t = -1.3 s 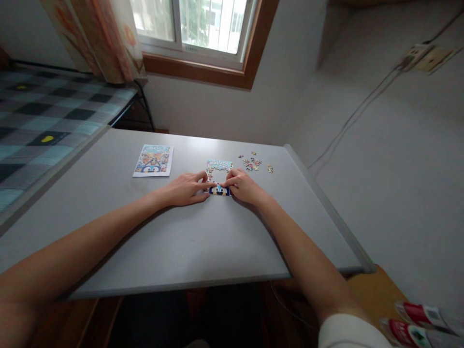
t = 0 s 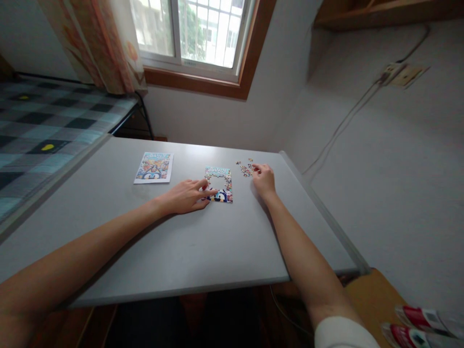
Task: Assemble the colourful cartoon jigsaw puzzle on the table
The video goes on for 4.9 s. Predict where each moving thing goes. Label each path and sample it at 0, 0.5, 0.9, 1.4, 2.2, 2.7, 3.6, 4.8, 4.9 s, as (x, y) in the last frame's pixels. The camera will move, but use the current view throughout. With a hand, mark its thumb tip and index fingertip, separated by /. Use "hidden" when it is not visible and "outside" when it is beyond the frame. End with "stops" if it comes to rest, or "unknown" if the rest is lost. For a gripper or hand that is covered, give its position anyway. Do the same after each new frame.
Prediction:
right hand: (256, 173)/(250, 167) (257, 176)/(256, 162) (256, 177)/(255, 162) (254, 177)/(252, 165) (261, 176)/(264, 157) (263, 176)/(260, 161) (258, 176)/(253, 169) (249, 177)/(244, 165) (247, 179)/(239, 169)

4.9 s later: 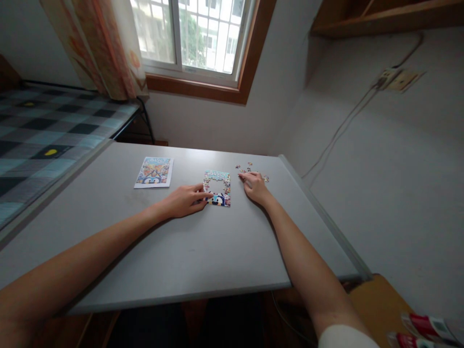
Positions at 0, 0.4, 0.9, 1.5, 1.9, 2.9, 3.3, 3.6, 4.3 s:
multicoloured cartoon jigsaw piece: (241, 178) (231, 182) (233, 180) (236, 185) (236, 185) (239, 178) (226, 183) (221, 188) (219, 191)
left hand: (206, 202)/(213, 198) (207, 201)/(215, 195) (206, 199)/(209, 194) (207, 204)/(214, 197) (207, 203)/(213, 197) (204, 196)/(206, 185) (206, 198)/(209, 189) stops
right hand: (246, 183)/(239, 173) (236, 185)/(227, 183) (237, 184)/(231, 183) (236, 185)/(235, 185) (236, 186)/(237, 185) (239, 179)/(237, 178) (226, 185)/(225, 183) (221, 191)/(219, 190) (220, 193)/(218, 192)

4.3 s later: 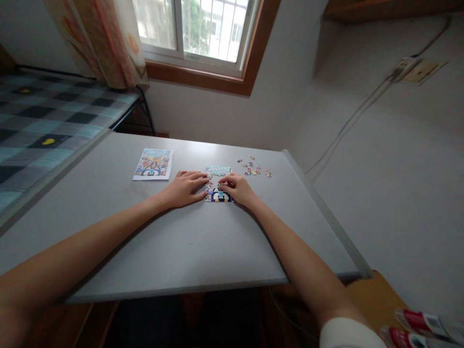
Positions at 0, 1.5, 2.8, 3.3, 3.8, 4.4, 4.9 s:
right hand: (220, 187)/(218, 186) (220, 187)/(218, 178) (239, 176)/(244, 185) stops

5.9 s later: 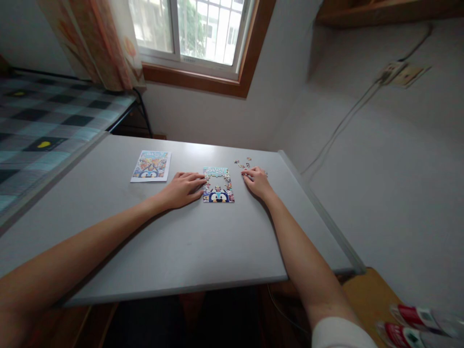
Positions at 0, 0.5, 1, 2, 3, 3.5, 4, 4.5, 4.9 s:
jigsaw piece with dark patch: (243, 174) (241, 178) (240, 180) (234, 179) (216, 185) (214, 189) (213, 189) (213, 186) (216, 184)
right hand: (244, 176)/(240, 174) (246, 177)/(239, 175) (240, 179)/(243, 178) (234, 179)/(237, 171) (220, 186)/(215, 186) (218, 190)/(213, 190) (217, 190)/(211, 192) (215, 190)/(208, 185) (217, 185)/(215, 185)

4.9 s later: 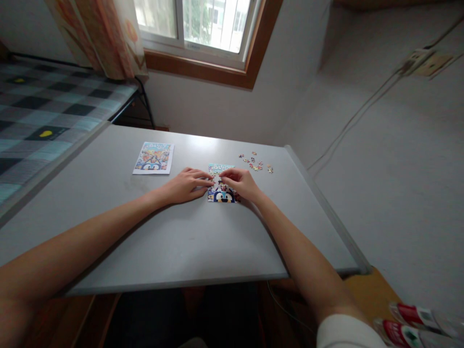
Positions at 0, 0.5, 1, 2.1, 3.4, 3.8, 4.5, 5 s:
jigsaw piece with dark patch: (220, 179) (220, 179) (228, 176) (228, 180) (227, 185) stops
right hand: (221, 180)/(218, 179) (222, 181)/(219, 180) (228, 178)/(228, 175) (228, 182)/(227, 180) (230, 186)/(225, 187) (229, 187)/(226, 188) stops

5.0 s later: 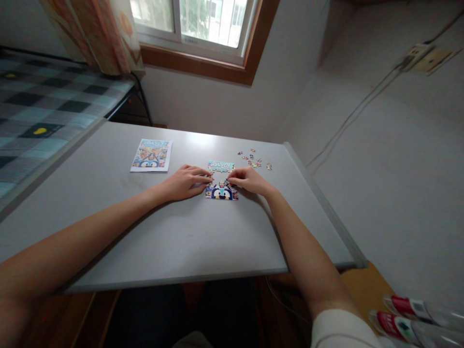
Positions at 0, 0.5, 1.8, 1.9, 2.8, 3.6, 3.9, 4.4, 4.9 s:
jigsaw piece with dark patch: (227, 181) (229, 177) (222, 178) (222, 178) (217, 180) stops
right hand: (228, 182)/(228, 183) (229, 178)/(230, 178) (224, 179)/(222, 179) (222, 179)/(223, 179) (219, 181)/(219, 182) (219, 183)/(216, 185) stops

